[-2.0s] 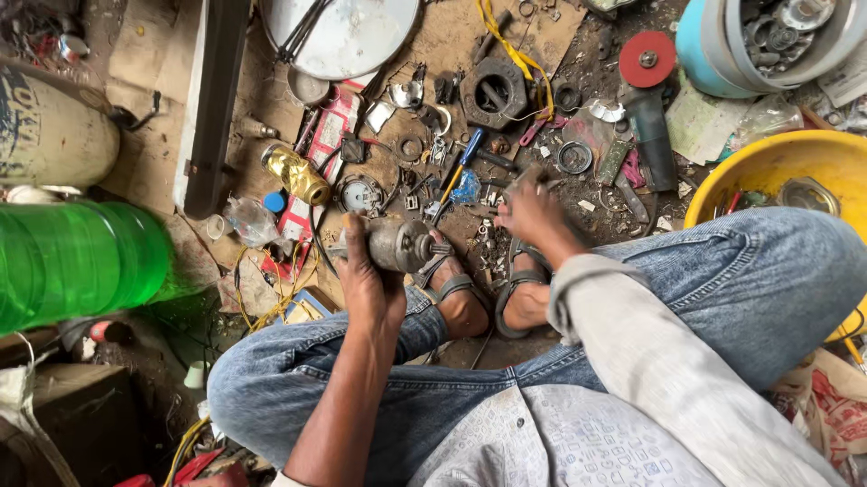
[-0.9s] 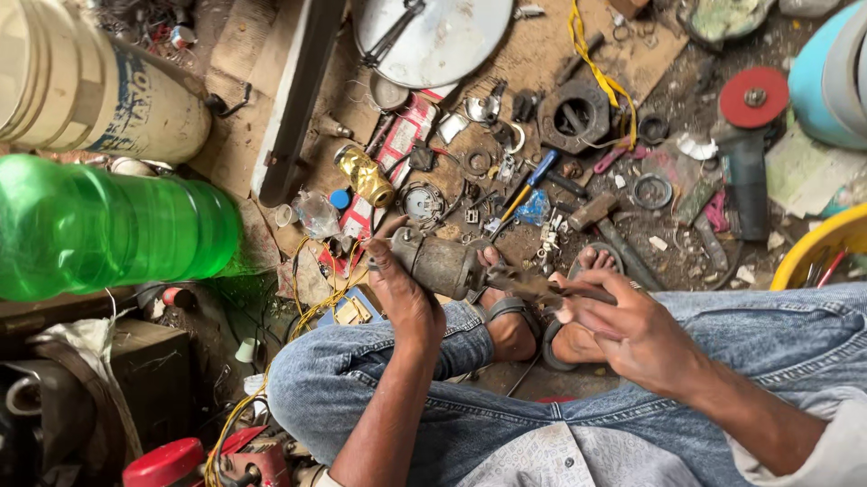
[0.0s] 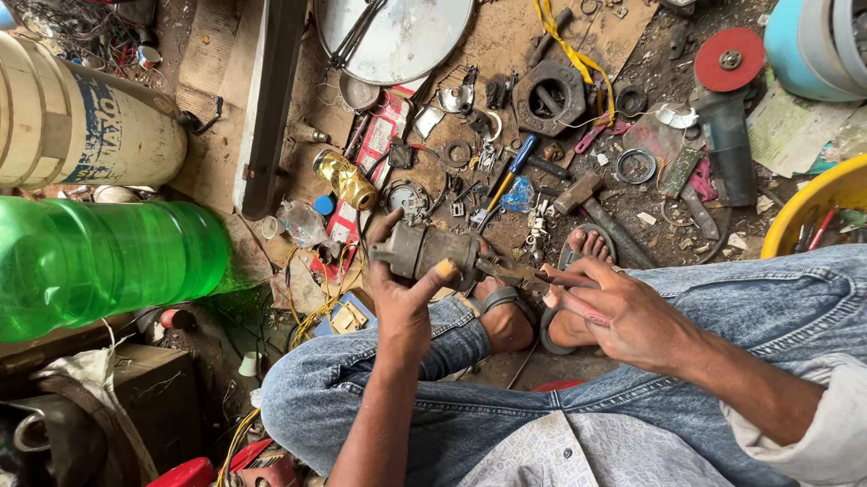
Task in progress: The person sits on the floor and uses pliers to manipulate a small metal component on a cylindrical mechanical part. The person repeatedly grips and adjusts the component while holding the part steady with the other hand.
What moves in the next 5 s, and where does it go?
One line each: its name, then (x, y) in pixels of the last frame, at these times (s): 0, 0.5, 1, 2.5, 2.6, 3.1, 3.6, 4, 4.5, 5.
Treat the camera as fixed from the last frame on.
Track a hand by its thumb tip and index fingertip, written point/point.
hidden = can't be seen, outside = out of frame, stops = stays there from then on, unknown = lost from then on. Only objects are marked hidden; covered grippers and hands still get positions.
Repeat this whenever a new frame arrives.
pliers with reddish handles: (542, 280) (540, 275) (550, 261) (548, 284) (551, 282) (552, 285) (548, 277) (549, 264) (556, 263) (555, 273)
left hand: (448, 267)/(398, 219) (444, 262)/(395, 218) (447, 262)/(393, 218) (461, 270)/(405, 217) (465, 270)/(408, 217) (467, 271)/(411, 217) (462, 266)/(406, 215) (456, 261)/(401, 216) (460, 263)/(403, 214) (462, 265)/(407, 215)
right hand: (583, 317)/(550, 294) (567, 309)/(535, 288) (568, 295)/(564, 258) (572, 316)/(567, 318) (573, 312)/(557, 307) (591, 319)/(594, 321) (593, 311)/(549, 298) (568, 288)/(560, 254) (568, 290)/(569, 251) (561, 297)/(573, 285)

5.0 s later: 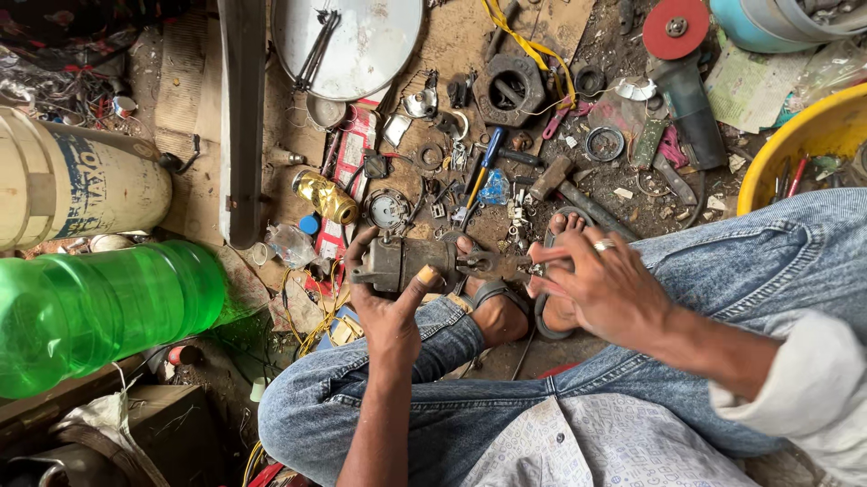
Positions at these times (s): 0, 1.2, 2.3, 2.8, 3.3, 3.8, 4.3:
right hand: (537, 289)/(547, 276) (549, 278)/(537, 246) (545, 276)/(542, 243) (556, 293)/(549, 283) (564, 296)/(579, 305) (565, 303)/(537, 300) (585, 307)/(578, 310)

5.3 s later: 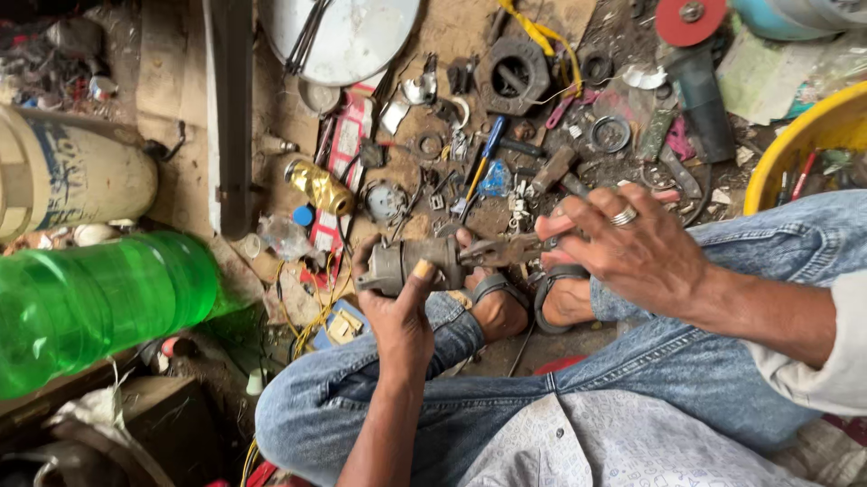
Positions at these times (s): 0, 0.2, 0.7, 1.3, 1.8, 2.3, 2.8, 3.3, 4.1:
pliers with reddish handles: (545, 243) (540, 260) (547, 249) (545, 255) (543, 254) (547, 256) (545, 274) stops
right hand: (556, 267)/(570, 232) (586, 285)/(557, 279) (558, 275)/(550, 241) (576, 266)/(565, 245) (557, 274)/(562, 238) (565, 274)/(562, 248) (563, 300)/(549, 293) (607, 305)/(566, 294) (565, 288)/(551, 279)

